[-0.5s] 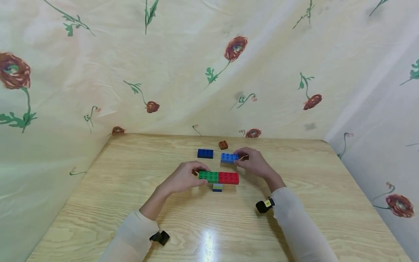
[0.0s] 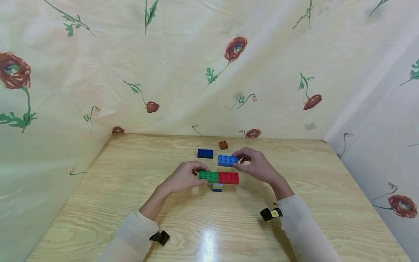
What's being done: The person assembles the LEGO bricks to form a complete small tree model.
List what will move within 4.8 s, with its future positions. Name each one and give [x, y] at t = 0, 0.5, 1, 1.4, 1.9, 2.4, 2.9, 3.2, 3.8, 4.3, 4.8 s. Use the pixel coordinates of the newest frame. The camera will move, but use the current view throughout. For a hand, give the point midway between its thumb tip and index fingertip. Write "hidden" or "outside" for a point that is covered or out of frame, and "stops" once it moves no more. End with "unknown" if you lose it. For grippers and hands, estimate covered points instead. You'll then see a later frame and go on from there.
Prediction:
light blue long LEGO brick: [228, 161] [221, 169] [214, 176] stops
right hand: [239, 162] [233, 170] [227, 178] stops

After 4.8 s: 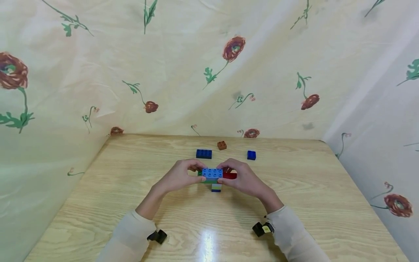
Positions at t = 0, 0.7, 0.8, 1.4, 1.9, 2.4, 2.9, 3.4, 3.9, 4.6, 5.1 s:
small blue square LEGO brick: [251, 155] [251, 155] [251, 155] [251, 155] [251, 155] [251, 155] [250, 156] [248, 158] [242, 160] [232, 168] [228, 174]
right hand: [223, 176] [239, 163] [242, 160] [262, 150] [261, 153] [261, 155] [259, 156] [257, 157] [251, 159] [243, 168] [237, 174]

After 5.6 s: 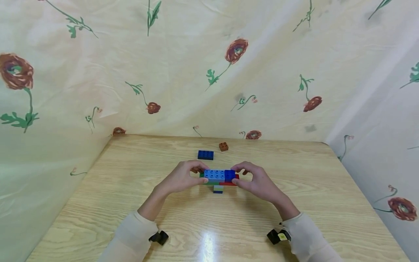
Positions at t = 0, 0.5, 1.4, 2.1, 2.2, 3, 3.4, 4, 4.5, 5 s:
left hand: [215, 176] [215, 176] [216, 176] [216, 176] [216, 176] [208, 157] [214, 149] [212, 147] [213, 152] [212, 155]

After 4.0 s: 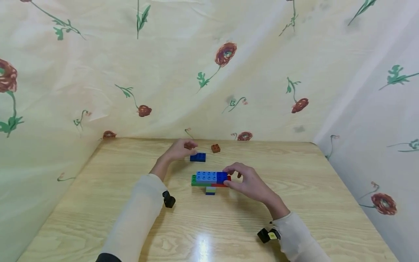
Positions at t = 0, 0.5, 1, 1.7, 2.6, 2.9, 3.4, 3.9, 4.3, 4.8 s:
dark blue long LEGO brick: [198, 157] [198, 157] [198, 156] [197, 152] [197, 150] [198, 153] [200, 160] [208, 170] [210, 174] [211, 174]
left hand: [204, 149] [205, 154] [204, 156] [203, 151] [204, 150] [205, 153] [207, 160] [215, 169] [217, 173] [217, 174]

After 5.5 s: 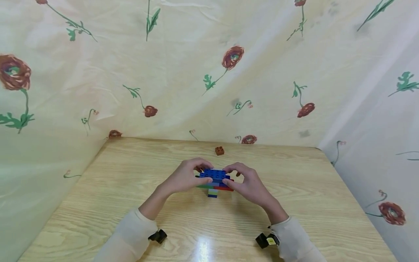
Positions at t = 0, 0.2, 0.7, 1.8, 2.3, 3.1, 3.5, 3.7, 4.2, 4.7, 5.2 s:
right hand: [230, 177] [230, 177] [230, 177] [229, 178] [229, 178] [234, 153] [233, 148] [233, 148] [229, 149] [228, 151] [233, 149]

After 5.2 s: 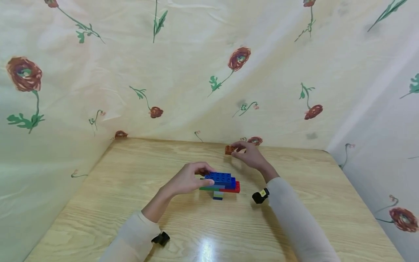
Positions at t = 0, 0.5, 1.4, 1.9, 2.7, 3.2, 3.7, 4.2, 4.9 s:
light blue long LEGO brick: [215, 187] [215, 187] [215, 187] [215, 187] [215, 187] [215, 187] [215, 187] [216, 177] [220, 176]
orange-brown square LEGO brick: [229, 150] [228, 154] [223, 173] [220, 175] [221, 174] [221, 175] [222, 173] [222, 163] [222, 165]
left hand: [222, 178] [221, 178] [221, 178] [222, 178] [225, 175] [225, 176] [225, 173] stops
right hand: [238, 150] [237, 155] [232, 174] [230, 176] [230, 177] [230, 177] [231, 175] [233, 169] [233, 170]

